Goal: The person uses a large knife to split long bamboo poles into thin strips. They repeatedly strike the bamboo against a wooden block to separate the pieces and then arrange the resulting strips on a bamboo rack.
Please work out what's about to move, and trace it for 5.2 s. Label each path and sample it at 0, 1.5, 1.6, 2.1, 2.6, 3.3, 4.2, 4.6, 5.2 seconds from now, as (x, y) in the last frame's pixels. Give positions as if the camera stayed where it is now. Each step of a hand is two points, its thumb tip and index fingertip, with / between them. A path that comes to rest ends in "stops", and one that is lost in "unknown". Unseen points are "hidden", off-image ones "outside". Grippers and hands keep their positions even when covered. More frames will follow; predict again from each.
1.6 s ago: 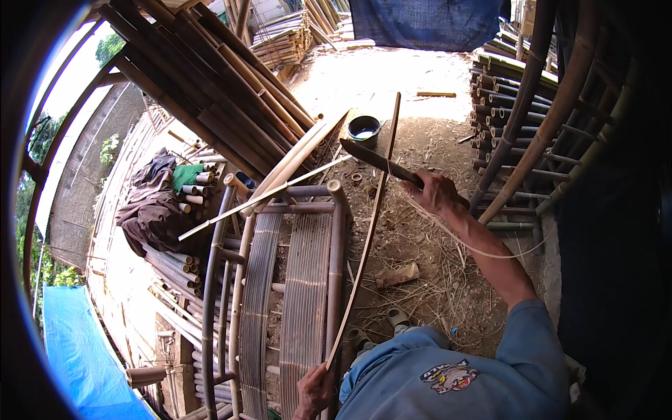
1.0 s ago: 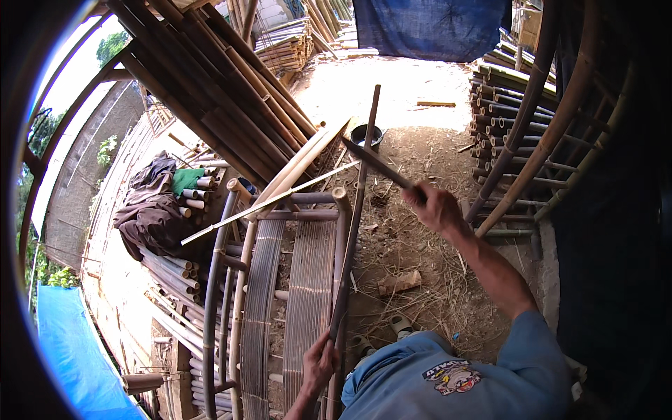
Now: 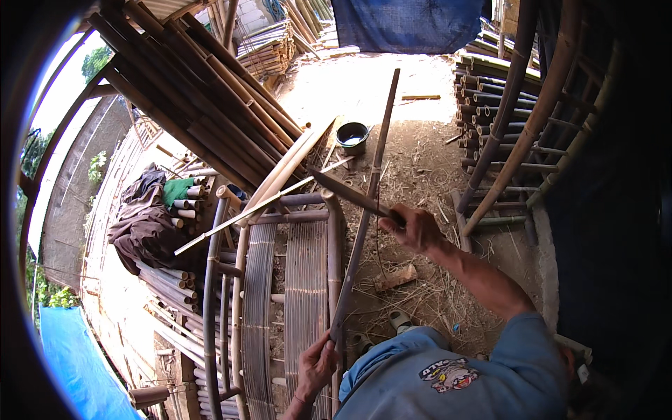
large knife: (362, 201) (353, 276) (350, 273) (382, 211) (452, 131) (379, 192) (498, 122) (393, 224) (496, 124)
thin dark-skinned bamboo strip: (359, 241) (349, 245) (350, 244) (370, 256) (352, 259) (365, 243) (375, 281) (370, 258) (378, 292)
left hand: (331, 341)/(334, 329) (341, 291)/(347, 298) (342, 295)/(346, 301) (337, 357)/(339, 358) (311, 389)/(319, 388) (344, 329)/(352, 327) (300, 404)/(309, 405) (330, 355)/(328, 365) (307, 416)/(313, 418)
right hand: (382, 222)/(396, 221) (358, 287)/(377, 270) (357, 286)/(377, 271) (396, 225)/(412, 222) (463, 153)/(471, 169) (391, 210)/(406, 216) (499, 126)/(500, 151) (404, 233)/(420, 228) (498, 134)/(501, 161)

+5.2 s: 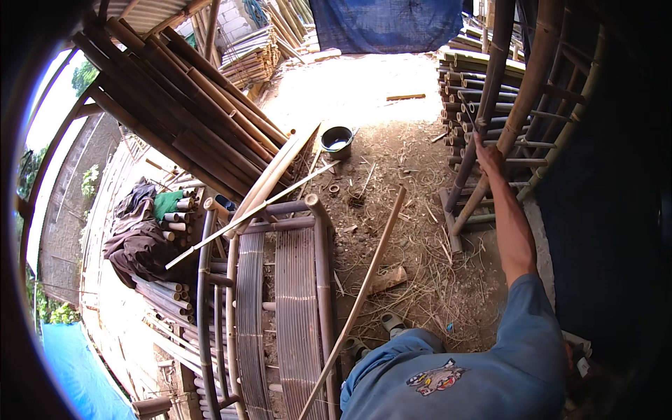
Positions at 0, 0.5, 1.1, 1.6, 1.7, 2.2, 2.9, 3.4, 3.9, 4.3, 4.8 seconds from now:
large knife: (471, 122) (349, 269) (323, 219) (284, 321) (282, 319) (313, 215) (310, 251) (334, 214) (323, 226) (298, 323) (334, 222)
thin dark-skinned bamboo strip: (359, 299) (215, 241) (301, 296) (277, 283) (279, 285) (303, 271) (298, 274) (319, 269) (311, 293) (297, 282) (321, 269)
left hand: outside (276, 279)/(264, 267) (289, 358)/(273, 351) (281, 334)/(288, 334) (280, 338)/(288, 338) (291, 387)/(296, 382) (293, 361)/(301, 358) (295, 389)/(300, 386) (298, 381)/(311, 377) (298, 334)/(304, 333) (299, 385)/(301, 379)
right hand: (474, 132)/(479, 159) (352, 291)/(355, 293) (310, 242)/(317, 248) (290, 330)/(310, 311) (289, 329)/(308, 310) (317, 229)/(339, 224) (316, 266)/(342, 260) (342, 230)/(362, 233) (313, 247)/(316, 255) (306, 334)/(325, 318) (344, 239)/(368, 235)

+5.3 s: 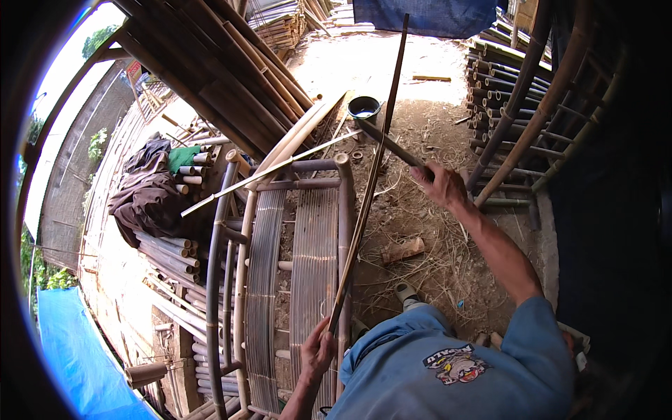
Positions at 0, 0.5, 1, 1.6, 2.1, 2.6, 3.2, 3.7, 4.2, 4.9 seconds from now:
large knife: (400, 153) (373, 194) (381, 162) (346, 233) (437, 89) (484, 73) (510, 248) (365, 248) (356, 231) (400, 171)
thin dark-skinned bamboo strip: (365, 208) (359, 221) (361, 200) (359, 186) (388, 196) (396, 231) (353, 244) (344, 221) (354, 216) (376, 216)
left hand: (328, 334)/(332, 323) (339, 300)/(346, 287) (326, 314)/(348, 294) (343, 260)/(345, 247) (326, 348)/(336, 345) (305, 374)/(310, 378) (341, 327)/(345, 324) (345, 280)/(351, 280) (346, 295)/(344, 289) (340, 342)/(340, 334)
right hand: (415, 172)/(426, 178) (384, 212)/(400, 212) (403, 185)/(418, 170) (370, 245)/(383, 218) (447, 104)/(457, 116) (494, 91)/(499, 103) (469, 264)/(485, 259) (374, 262)/(391, 249) (368, 246)/(385, 239) (409, 187)/(425, 183)

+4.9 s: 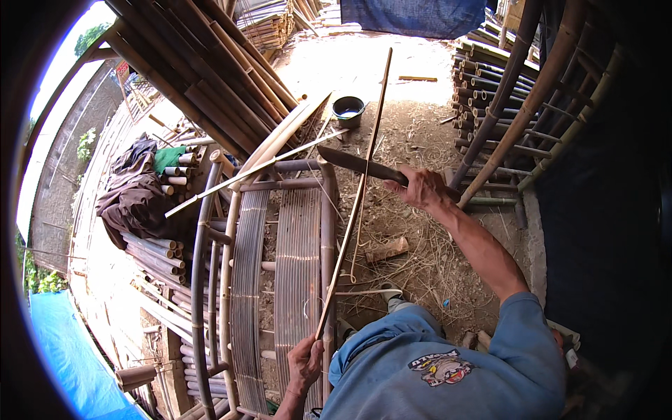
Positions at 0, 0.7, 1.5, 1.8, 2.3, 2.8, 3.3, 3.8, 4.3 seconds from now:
large knife: (376, 170) (423, 117) (428, 141) (400, 164) (339, 247) (336, 233) (406, 144) (345, 232) (394, 167)
thin dark-skinned bamboo strip: (353, 215) (374, 228) (359, 217) (378, 228) (335, 217) (336, 210) (375, 234) (343, 210) (366, 230)
left hand: (319, 342)/(319, 334) (302, 372)/(304, 373) (332, 326)/(334, 317) (352, 300)/(366, 301) (335, 262)/(342, 265) (332, 273)/(342, 276) (322, 355)/(331, 363) (334, 277)/(343, 290) (321, 354)/(330, 362)
right hand: (384, 185)/(402, 182) (427, 143)/(440, 148) (422, 158)/(420, 163) (383, 182)/(388, 195) (350, 260)/(371, 243) (351, 236)/(372, 227) (419, 162)/(433, 170) (358, 240)/(378, 232) (409, 181)/(425, 180)

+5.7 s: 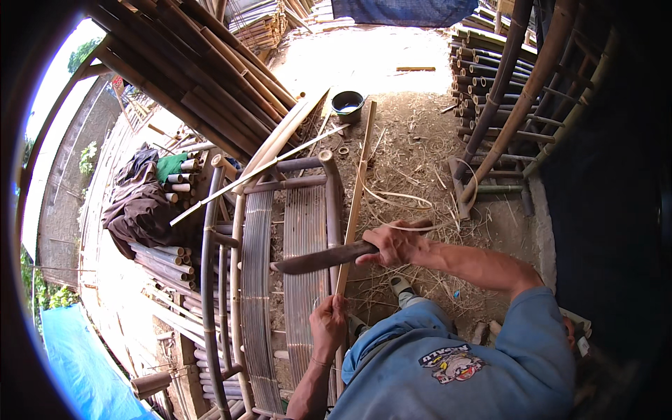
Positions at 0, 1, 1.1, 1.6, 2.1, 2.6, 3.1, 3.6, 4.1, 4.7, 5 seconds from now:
large knife: (344, 254) (358, 214) (371, 191) (423, 122) (381, 187) (416, 110) (281, 148) (280, 124) (322, 87) (275, 116) (267, 125)
thin dark-skinned bamboo strip: (351, 229) (350, 245) (357, 247) (355, 248) (383, 220) (364, 242) (290, 223) (283, 223) (294, 231) (242, 265) (238, 273)
left hand: (341, 299)/(346, 306) (338, 318)/(340, 321) (339, 324)/(340, 329) (335, 346)/(346, 344) (372, 304)/(378, 298) (333, 328)/(347, 328) (288, 291)/(298, 295) (269, 284)/(277, 287) (282, 246)/(288, 251) (244, 256)/(250, 269) (238, 265)/(245, 280)
right hand: (363, 235)/(377, 220) (371, 236)/(390, 223) (380, 215)/(400, 202) (434, 155)/(439, 143) (402, 195)/(412, 191) (420, 126)/(417, 140) (286, 179)/(295, 180) (272, 152)/(277, 161) (314, 101)/(321, 103) (269, 126)/(275, 131) (263, 137)/(269, 142)

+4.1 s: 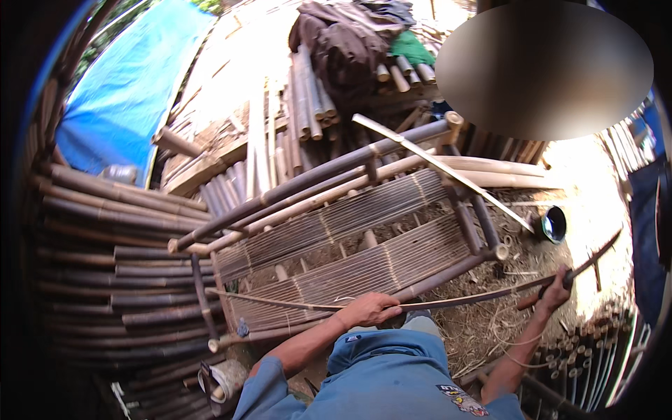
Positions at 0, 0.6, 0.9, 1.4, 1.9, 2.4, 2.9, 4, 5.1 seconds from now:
large knife: (578, 271) (543, 225) (531, 218) (510, 188) (482, 207) (452, 196) (428, 188) (418, 186) (456, 292)
thin dark-skinned bamboo strip: (420, 306) (359, 246) (348, 244) (397, 217) (388, 223) (369, 235) (358, 204) (357, 199) hidden
pale split bamboo strip: (454, 173) (454, 173) (454, 173) (454, 173) (454, 173) (454, 173) (454, 173) (454, 173) (432, 159)
left hand: (400, 310)/(396, 307) (370, 243)/(357, 251) (356, 239)/(343, 248) (399, 220)/(387, 226) (389, 222)/(375, 228) (363, 235)/(349, 239) (355, 202)/(342, 208) (350, 195)/(335, 201) (338, 135)/(364, 125)
right hand: (563, 267)/(561, 269) (530, 221)/(525, 227) (516, 216)/(511, 222) (504, 194)/(501, 200) (488, 222)/(488, 213) (467, 347)/(471, 342) (428, 211)/(432, 195) (417, 205)/(421, 189) (449, 311)/(458, 302)

